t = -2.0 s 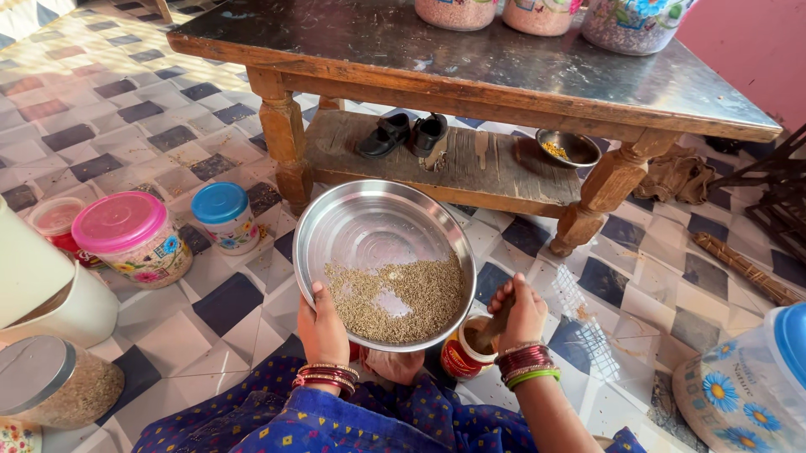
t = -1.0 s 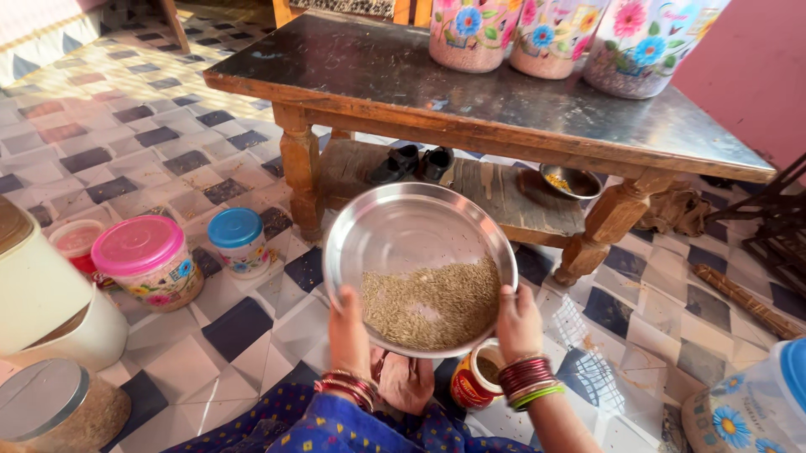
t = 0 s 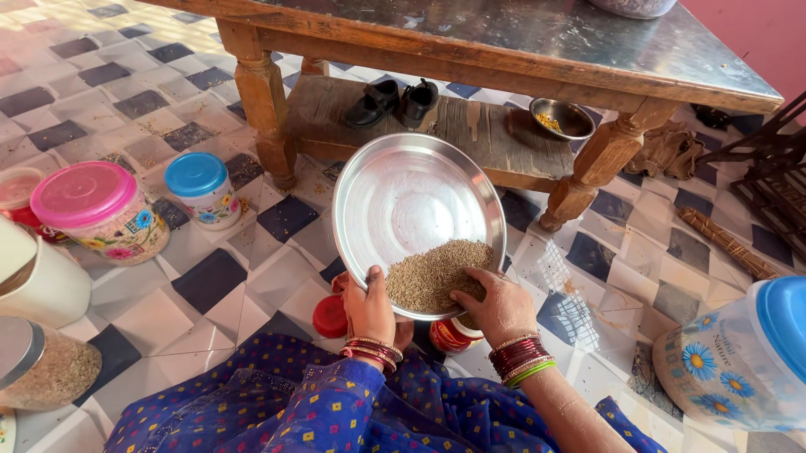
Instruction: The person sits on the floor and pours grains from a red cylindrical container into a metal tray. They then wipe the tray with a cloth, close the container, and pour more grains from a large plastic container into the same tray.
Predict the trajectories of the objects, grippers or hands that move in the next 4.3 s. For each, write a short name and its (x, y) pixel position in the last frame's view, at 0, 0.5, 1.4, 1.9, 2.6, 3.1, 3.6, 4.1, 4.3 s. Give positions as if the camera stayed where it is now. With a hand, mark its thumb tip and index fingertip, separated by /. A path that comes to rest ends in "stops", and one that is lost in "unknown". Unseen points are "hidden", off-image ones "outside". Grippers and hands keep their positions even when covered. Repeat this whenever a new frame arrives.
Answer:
round steel tray: (418, 226) (421, 216) (423, 212) (427, 216) (426, 218) (427, 218) (431, 216) (421, 216) (421, 213)
pile of brown grains: (436, 277) (438, 271) (436, 273) (438, 284) (432, 290) stops
left hand: (374, 267)/(375, 264) (377, 259)/(374, 251) (377, 258)/(374, 252) (379, 260)/(375, 255) (377, 260)/(373, 255) stops

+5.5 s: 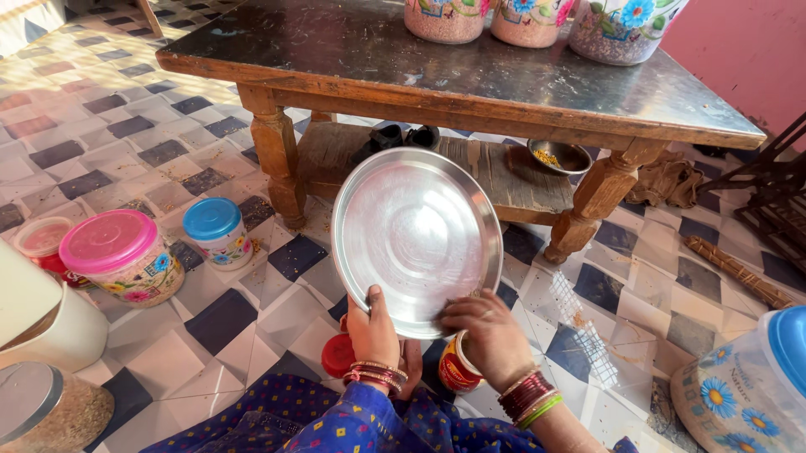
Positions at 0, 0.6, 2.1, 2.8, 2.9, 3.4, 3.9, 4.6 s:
round steel tray: (417, 242) (423, 248) (456, 242) (484, 258) (480, 255) (328, 242) (276, 255) (382, 250)
red labelled jar: (460, 365) (460, 365) (460, 365) (472, 370) (476, 367) (513, 364) stops
pink cloth: (411, 365) (411, 365) (411, 365) (411, 365) (411, 365) (411, 365) (387, 318) (444, 235)
left hand: (373, 284)/(366, 273) (381, 292)/(375, 284) (404, 286)/(398, 272) (420, 298)/(409, 283) (418, 297)/(407, 278) (272, 290)/(269, 273) (216, 273)/(214, 258) (303, 246)/(286, 193)
right hand: (459, 322)/(443, 321) (455, 322)/(471, 306) (486, 345)/(467, 317) (458, 366)/(492, 323) (466, 366)/(503, 325) (423, 339)/(437, 301) (408, 322)/(409, 309) (446, 226)/(463, 189)

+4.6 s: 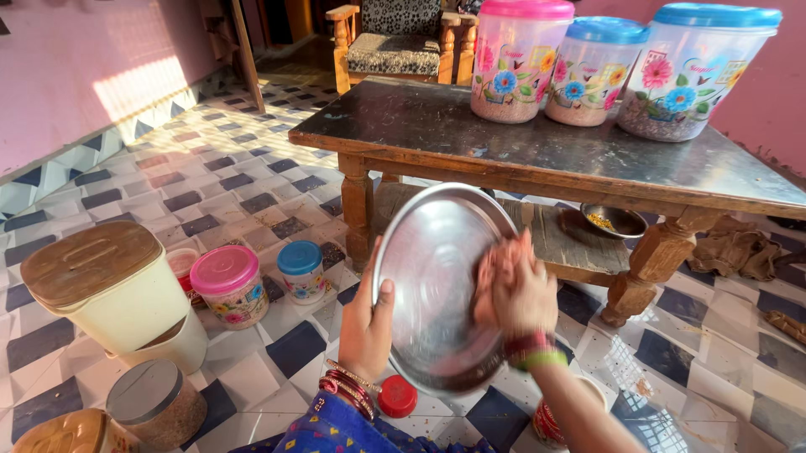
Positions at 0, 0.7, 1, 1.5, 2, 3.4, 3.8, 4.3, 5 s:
round steel tray: (447, 288) (449, 309) (474, 325) (447, 337) (444, 338) (465, 320) (449, 326) (431, 295) (385, 317)
pink cloth: (496, 279) (432, 390) (452, 327) (488, 271) (472, 277) (418, 332) (460, 305) (450, 339) (504, 392)
left hand: (389, 279)/(377, 241) (375, 286)/(372, 251) (412, 289)/(409, 257) (433, 301)/(448, 242) (435, 283)/(461, 244) (395, 262)/(405, 257) (397, 269)/(401, 257) (369, 261)/(369, 244) (313, 293)/(316, 284)
right hand: (497, 277)/(512, 247) (444, 409)/(433, 395) (466, 348)/(462, 298) (491, 260)/(501, 226) (490, 266)/(496, 231) (418, 368)/(406, 315) (463, 340)/(446, 335) (448, 346)/(457, 328) (455, 346)/(462, 345)

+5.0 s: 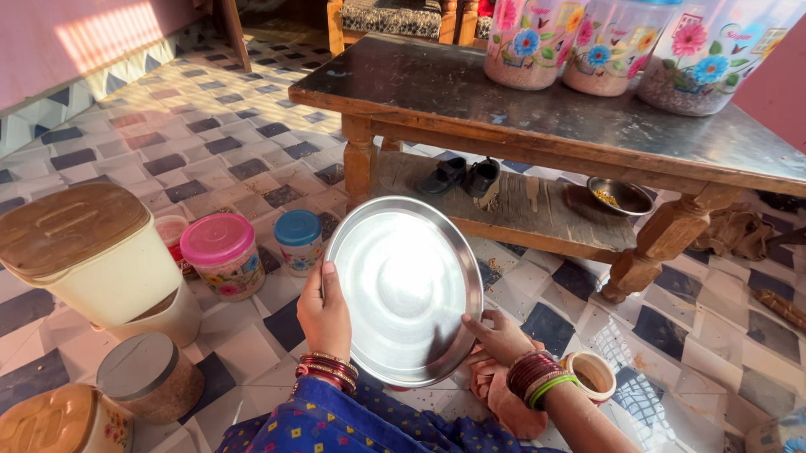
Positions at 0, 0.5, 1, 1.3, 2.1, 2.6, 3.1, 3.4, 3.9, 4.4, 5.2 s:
red jar lid: (399, 367) (399, 367) (399, 367) (399, 367) (425, 315) (460, 301) (504, 295) (543, 291) hidden hidden (498, 279)
pink cloth: (505, 389) (505, 389) (505, 389) (505, 389) (499, 354) (494, 332) (518, 329) (525, 333) (515, 296) (525, 286) (521, 322)
left hand: (326, 264)/(328, 254) (353, 293)/(341, 288) (349, 310)/(345, 306) (349, 310)/(350, 305) (417, 304)/(422, 312) (451, 291)/(460, 295) (517, 305)/(533, 306) (522, 302)/(542, 300) (517, 298)/(526, 300) (521, 292)/(537, 288) (466, 261)/(479, 260)
right hand: (471, 322)/(476, 320) (450, 324)/(447, 328) (448, 317)/(446, 318) (435, 328)/(457, 328) (454, 345)/(473, 317) (507, 322)/(507, 300) (532, 284)/(519, 270) (546, 273)/(524, 265) (542, 273)/(535, 253) (546, 271)/(529, 258) (545, 279)/(537, 258)

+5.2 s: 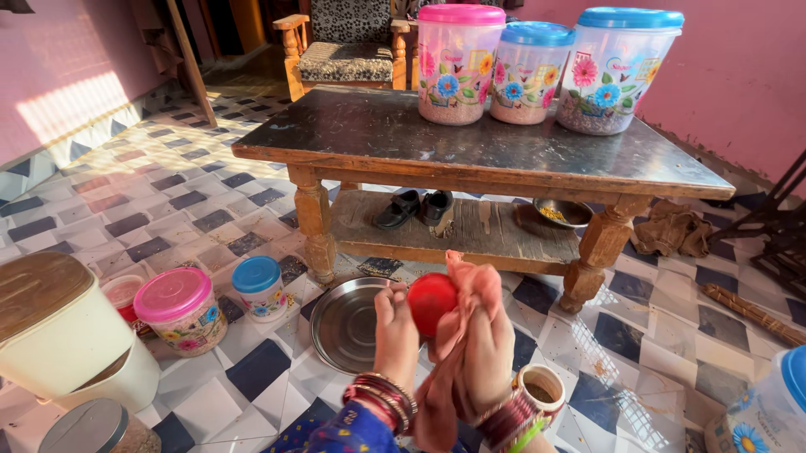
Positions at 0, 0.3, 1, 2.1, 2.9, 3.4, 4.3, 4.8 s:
red jar lid: (431, 303) (416, 300) (418, 323) (418, 329) (419, 303) (412, 321) (412, 301) (418, 311)
pink cloth: (458, 342) (446, 331) (451, 382) (458, 265) (440, 357) (425, 381) (420, 375) (453, 300)
left hand: (402, 289)/(417, 287) (420, 294)/(429, 294) (396, 273)/(421, 291) (406, 275)/(425, 292) (409, 267)/(432, 286) (403, 259)/(418, 282) (394, 270)/(423, 277) (422, 302)/(437, 287)
right hand: (475, 299)/(466, 279) (452, 313)/(442, 296) (420, 330)/(408, 305) (449, 336)/(421, 320) (429, 345)/(409, 311) (420, 322)/(409, 293) (415, 351)/(419, 317) (436, 302)/(436, 284)

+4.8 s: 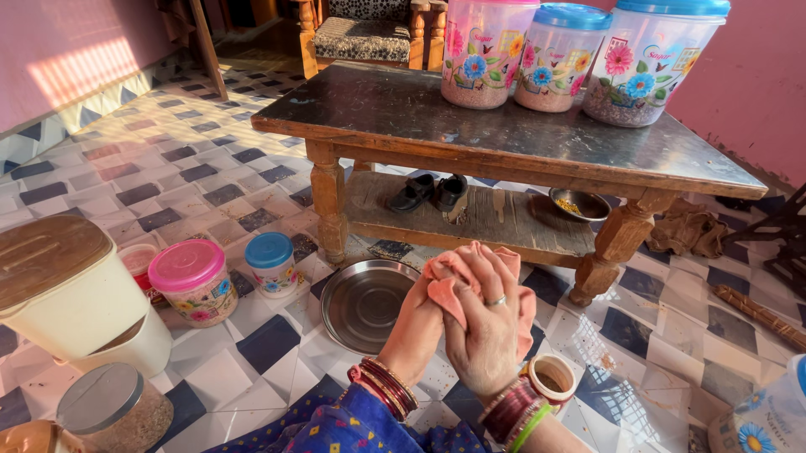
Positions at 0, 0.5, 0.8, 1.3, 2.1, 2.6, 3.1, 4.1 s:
red labelled jar: (549, 381) (549, 381) (549, 381) (549, 381) (549, 381) (537, 364) (554, 281) (596, 323)
red jar lid: (437, 292) (444, 303) (449, 287) (456, 264) (540, 363) (537, 369) (568, 331) (592, 295)
pink cloth: (476, 283) (457, 270) (457, 284) (470, 272) (464, 385) stops
left hand: (445, 283)/(460, 269) (441, 288)/(457, 274) (445, 286)/(460, 265) (454, 281)/(462, 279) (513, 360)/(517, 352) (513, 388)/(513, 371) (485, 294)/(500, 314) (468, 252)/(478, 258)
right hand: (463, 283)/(464, 265) (462, 261)/(452, 257) (456, 273)/(453, 261) (463, 290)/(464, 266) (535, 379)/(539, 328) (521, 393)/(522, 345) (542, 354)/(564, 297) (576, 281)/(588, 240)

